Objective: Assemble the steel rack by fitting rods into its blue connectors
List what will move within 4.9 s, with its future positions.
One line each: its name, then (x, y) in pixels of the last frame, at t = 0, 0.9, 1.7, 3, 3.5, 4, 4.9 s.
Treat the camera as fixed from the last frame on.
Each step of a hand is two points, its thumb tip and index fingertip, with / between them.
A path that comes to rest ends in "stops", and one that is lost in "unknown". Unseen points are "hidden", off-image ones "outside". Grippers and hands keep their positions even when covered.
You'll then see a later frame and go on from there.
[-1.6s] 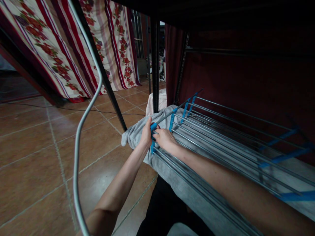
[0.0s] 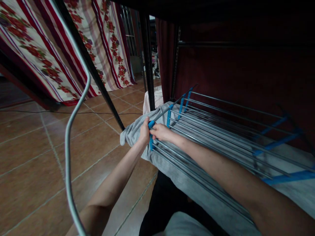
steel rack with blue connectors: (209, 140) (213, 133) (216, 132) (204, 134) (205, 134) (205, 135) (207, 136)
left hand: (148, 116)/(152, 125) (146, 117)/(156, 128) (149, 118)/(154, 125) (166, 130)/(168, 130) (163, 128)/(164, 127) (169, 130)/(169, 130) (169, 133)/(169, 132)
right hand: (150, 132)/(150, 135) (180, 148)/(181, 153) (178, 147)/(182, 153) (184, 141)/(183, 139) unknown

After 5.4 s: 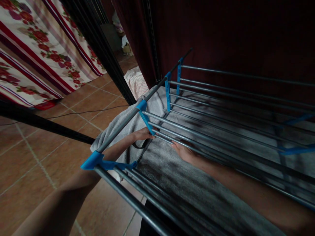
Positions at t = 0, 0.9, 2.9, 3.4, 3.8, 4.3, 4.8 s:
left hand: (154, 139)/(156, 136) (157, 139)/(158, 136) (157, 139)/(157, 137) (158, 140)/(157, 137) (158, 138)/(158, 133) (159, 137)/(158, 133) (161, 139)/(158, 135)
right hand: (171, 145)/(171, 142) (176, 146)/(178, 144) (186, 152)/(186, 153) (185, 150)/(185, 152) (207, 195)/(201, 188) outside (298, 200)/(292, 196)

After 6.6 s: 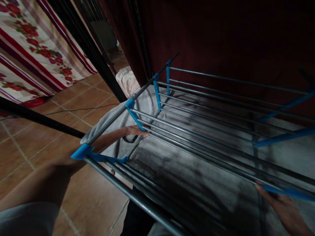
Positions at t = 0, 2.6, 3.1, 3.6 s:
left hand: (149, 136)/(149, 134) (141, 135)/(142, 133) (135, 137)/(136, 133) (132, 144)/(130, 143)

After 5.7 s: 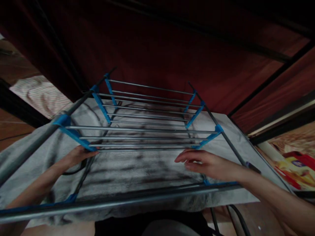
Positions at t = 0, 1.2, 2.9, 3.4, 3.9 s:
left hand: (98, 153)/(97, 150) (98, 151)/(96, 152) (94, 138)/(96, 139) (91, 141)/(93, 137) unknown
right hand: (185, 167)/(176, 164) (115, 153)/(117, 155) unknown

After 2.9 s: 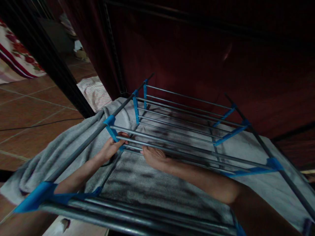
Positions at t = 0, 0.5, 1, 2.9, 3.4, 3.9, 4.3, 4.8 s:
steel rack with blue connectors: (177, 144) (176, 143) hidden (166, 148) (171, 150) (170, 148) (172, 151) (170, 155)

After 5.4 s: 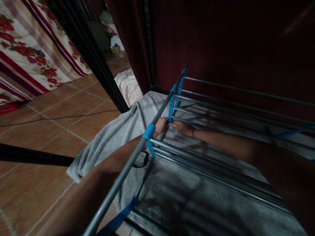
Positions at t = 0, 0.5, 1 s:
left hand: (169, 124)/(169, 124) (166, 131)/(170, 127) (169, 127)/(171, 122)

